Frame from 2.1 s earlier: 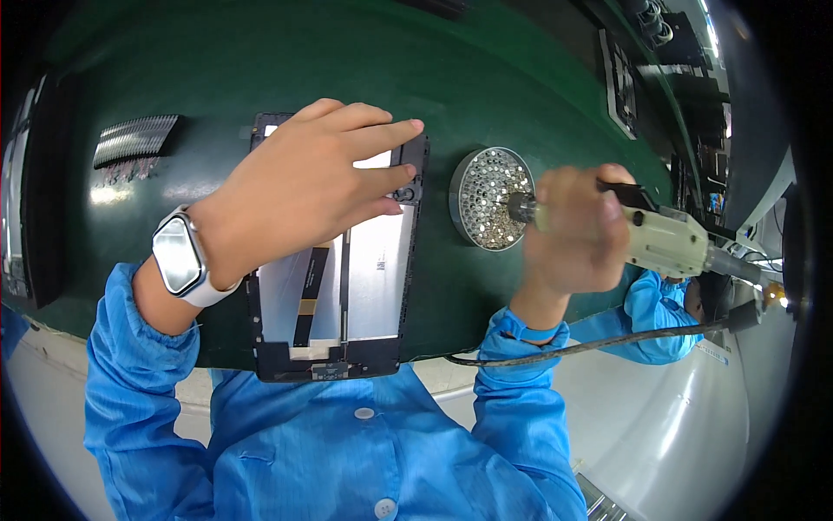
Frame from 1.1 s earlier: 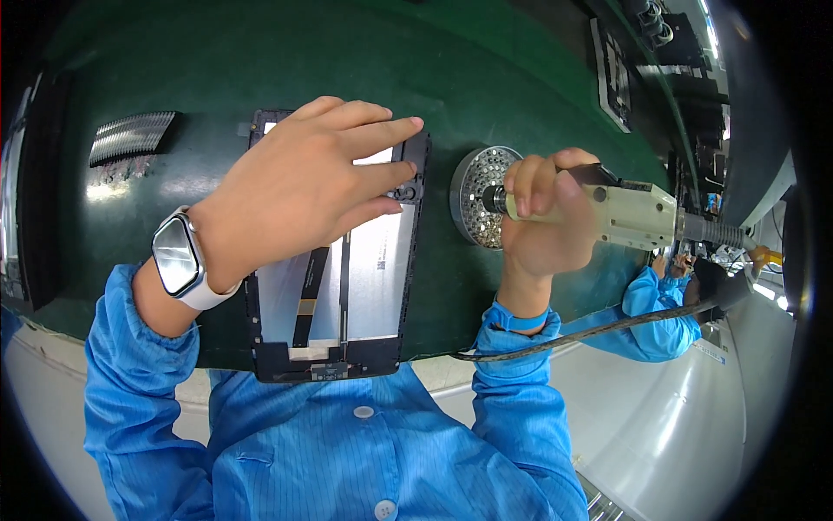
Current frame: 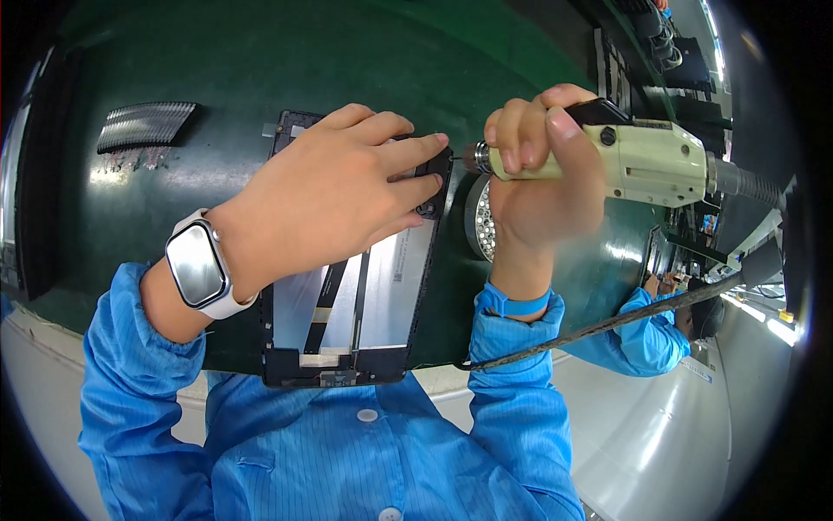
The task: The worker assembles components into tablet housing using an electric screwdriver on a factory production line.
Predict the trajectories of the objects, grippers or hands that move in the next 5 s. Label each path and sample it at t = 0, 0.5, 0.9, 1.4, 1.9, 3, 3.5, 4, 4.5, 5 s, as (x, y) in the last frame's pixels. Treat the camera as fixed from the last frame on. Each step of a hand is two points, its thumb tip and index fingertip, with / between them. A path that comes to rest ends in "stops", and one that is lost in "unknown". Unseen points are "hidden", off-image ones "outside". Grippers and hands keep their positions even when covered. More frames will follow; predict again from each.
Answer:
cream electric screwdriver: (633, 162) (633, 130) (652, 246) (634, 248) (608, 238) (619, 235) (618, 233) (639, 270) (635, 273) (630, 268)
black and silver tablet housing: (351, 251) (354, 258) (358, 255) (316, 242) hidden hidden hidden hidden hidden hidden
black and silver tablet housing: hidden hidden outside outside outside (411, 165) (420, 218) (420, 218) (395, 207) (383, 204)
small black wired component: hidden hidden hidden hidden hidden hidden hidden (249, 95) (505, 124) (484, 111)
left hand: (400, 217)/(426, 180) (399, 194)/(423, 147) (310, 392)/(303, 318) (201, 340)/(179, 268) unknown
right hand: (559, 115)/(548, 95) (560, 92)/(553, 64) (621, 207)/(623, 172) (602, 206)/(614, 178) (574, 199)/(593, 176) (579, 199)/(583, 176) (574, 197)/(581, 183) (615, 237)/(621, 213) (597, 231)/(612, 212) (591, 228)/(609, 207)

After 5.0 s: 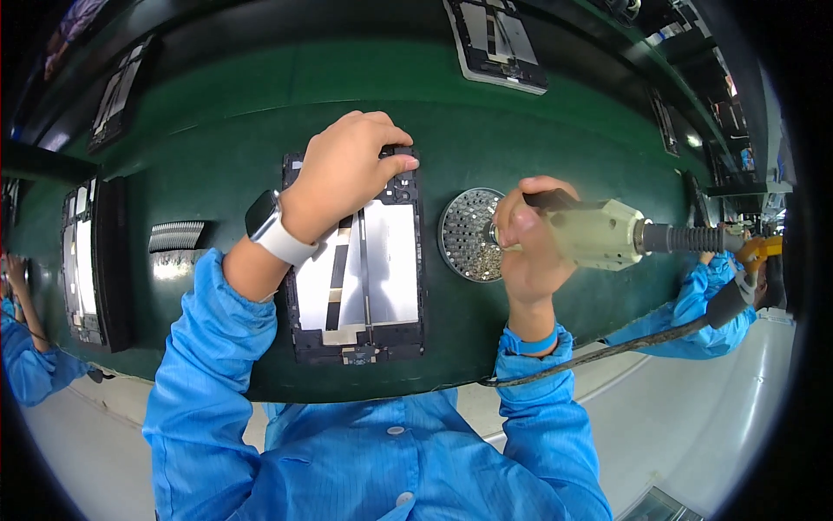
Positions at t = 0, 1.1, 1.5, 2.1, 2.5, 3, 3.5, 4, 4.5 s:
cream electric screwdriver: (586, 234) (526, 198) (550, 211) (608, 240) (600, 231) (624, 196) (570, 170) (557, 164) (552, 207)
black and silver tablet housing: (354, 255) (379, 304) (383, 309) (375, 315) (380, 312) stops
small black wired component: (402, 151) (420, 206) (434, 220) hidden hidden hidden hidden hidden hidden
left hand: (411, 159)/(402, 146) (417, 215)/(414, 203) (413, 248)/(418, 235) (412, 290)/(416, 249) (417, 286)/(421, 244) (417, 277)/(421, 246) (418, 274)/(422, 248) stops
right hand: (515, 211)/(529, 182) (439, 197)/(442, 167) (455, 208)/(456, 176) (557, 220)/(551, 186) (543, 215)/(540, 190) (556, 173)/(540, 131) (496, 158)/(489, 132) (474, 157)/(470, 136) (477, 204)/(467, 162)

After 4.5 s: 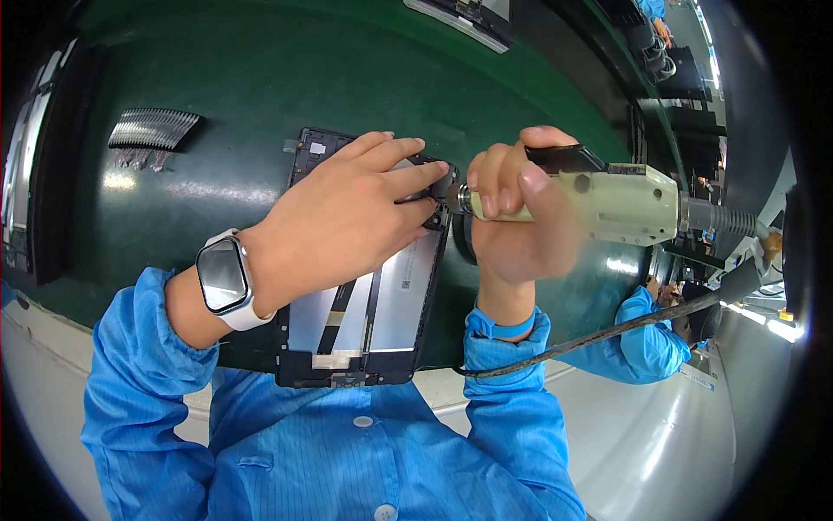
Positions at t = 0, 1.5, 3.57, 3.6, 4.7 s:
cream electric screwdriver: (605, 203) (640, 271) (623, 250) (624, 251) (634, 258)
black and silver tablet housing: (363, 258) (281, 62) hidden hidden hidden
small black wired component: hidden hidden (206, 133) (209, 133) (398, 74)
left hand: (413, 233)/(425, 208) (192, 60)/outside (183, 157)/(184, 110) (197, 153)/(198, 108) (400, 97)/(392, 72)
right hand: (533, 174)/(533, 130) (606, 233)/(621, 203) (576, 213)/(581, 191) (582, 219)/(585, 197) (580, 219)/(595, 199)

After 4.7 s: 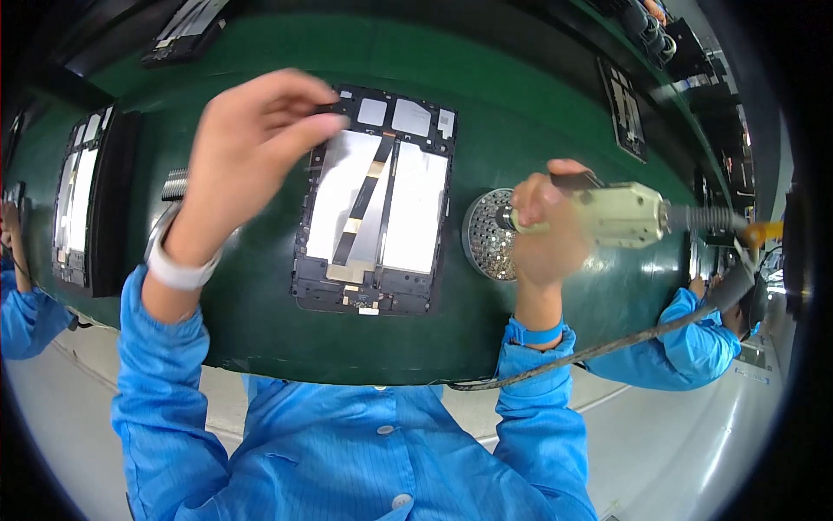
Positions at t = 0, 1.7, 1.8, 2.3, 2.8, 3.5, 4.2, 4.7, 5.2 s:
cream electric screwdriver: (612, 215) (554, 174) (562, 177) (528, 191) (617, 212) (605, 221) (569, 150) (565, 151) (577, 165)
black and silver tablet housing: (375, 201) (358, 279) (363, 280) (358, 284) (353, 282) (360, 278) (353, 279) (354, 274) (363, 277)
small black wired component: (331, 108) (427, 182) (434, 183) (416, 183) hidden hidden hidden hidden hidden
left hand: (335, 124)/(328, 108) (432, 196)/(421, 182) (437, 193)/(426, 183) (422, 195)/(420, 184) (403, 243)/(418, 212) (405, 249)/(416, 220) (403, 246)/(422, 217) (405, 242)/(424, 214) (408, 396)/(424, 363)
right hand: (541, 188)/(554, 165) (474, 164)/(475, 134) (476, 165)/(478, 138) (433, 187)/(442, 147) (545, 183)/(545, 144) (551, 201)/(552, 175) (495, 136)/(493, 108) (479, 138)/(482, 119) (519, 153)/(519, 125)

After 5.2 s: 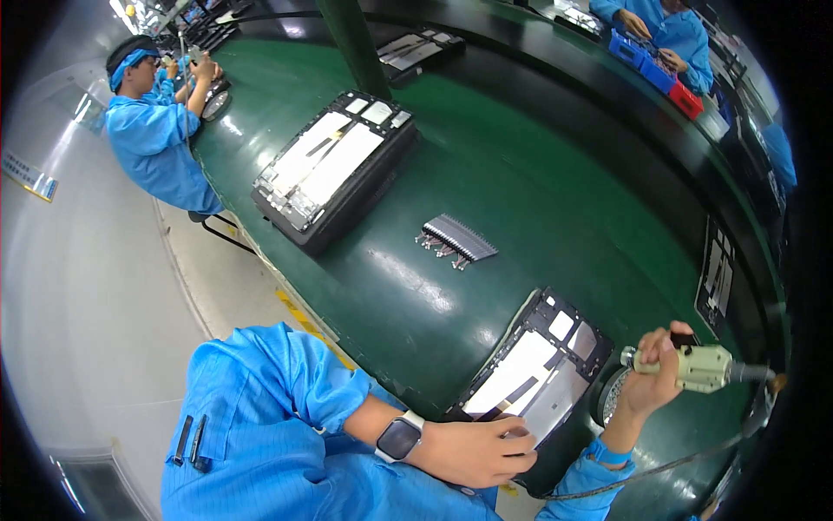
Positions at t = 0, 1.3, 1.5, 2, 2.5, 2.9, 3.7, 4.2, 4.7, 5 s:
cream electric screwdriver: (694, 366) (694, 432) (696, 438) (693, 419) (694, 418) (698, 425) (698, 433) (696, 434) (704, 407) (693, 404)
black and silver tablet housing: (536, 378) (556, 125) stops
black and silver tablet housing: (331, 163) (342, 168) (335, 163) (567, 346) (587, 383) (587, 383) (587, 383) (572, 380) (546, 405) (548, 405)
small black wired component: hidden hidden hidden hidden hidden (511, 267) (637, 330) (644, 335) (621, 361) (624, 364)
left hand: (494, 475)/(522, 458) (313, 170)/(293, 142) (293, 158)/(293, 140) (513, 341)/(516, 301) (520, 315)/(532, 288) (507, 272)/(518, 252) (634, 346)/(638, 330) (644, 343)/(646, 329) (618, 371)/(620, 361) (620, 370)/(620, 361)
right hand: (667, 344)/(676, 324) (676, 405)/(692, 387) (678, 406)/(693, 394) (673, 393)/(683, 381) (672, 394)/(682, 382) (679, 402)/(688, 388) (676, 404)/(690, 391) (678, 405)/(692, 388) (675, 381)/(687, 358) (659, 377)/(672, 360)

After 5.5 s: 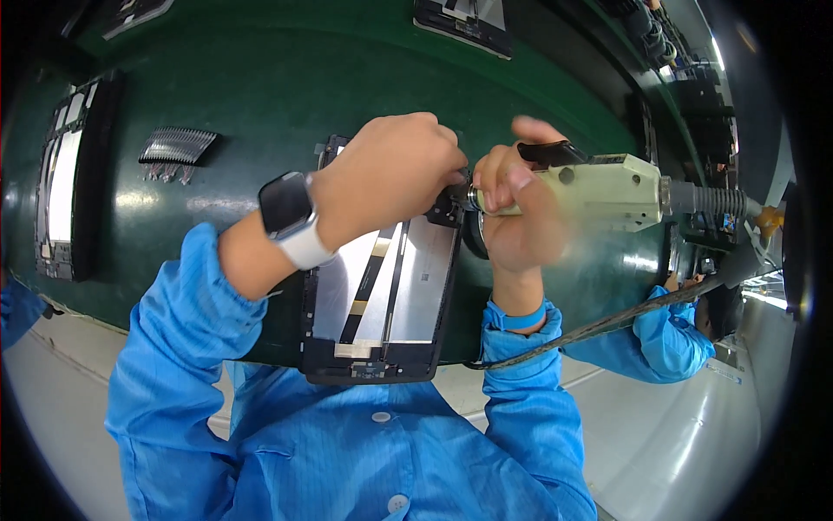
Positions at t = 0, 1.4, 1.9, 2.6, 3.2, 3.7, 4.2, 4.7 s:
cream electric screwdriver: (596, 191) (617, 221) (615, 168) (594, 166) (567, 231) (641, 242) (619, 236) (632, 240)
black and silver tablet housing: (384, 263) (378, 264) (382, 263) (371, 265) (376, 272) (231, 1) outside outside
black and silver tablet housing: (462, 17) (462, 17) (462, 17) (462, 17) (462, 17) (462, 17) outside outside
left hand: (439, 184)/(446, 171) (427, 235)/(443, 201) (433, 238)/(453, 197) (431, 241)/(451, 200) (354, 375)/(329, 283) (164, 9)/outside outside outside
right hand: (510, 171)/(520, 139) (569, 196)/(571, 173) (555, 140)/(552, 110) (528, 141)/(534, 120) (484, 200)/(503, 147) (609, 209)/(620, 182) (580, 207)/(597, 183) (589, 210)/(600, 188)

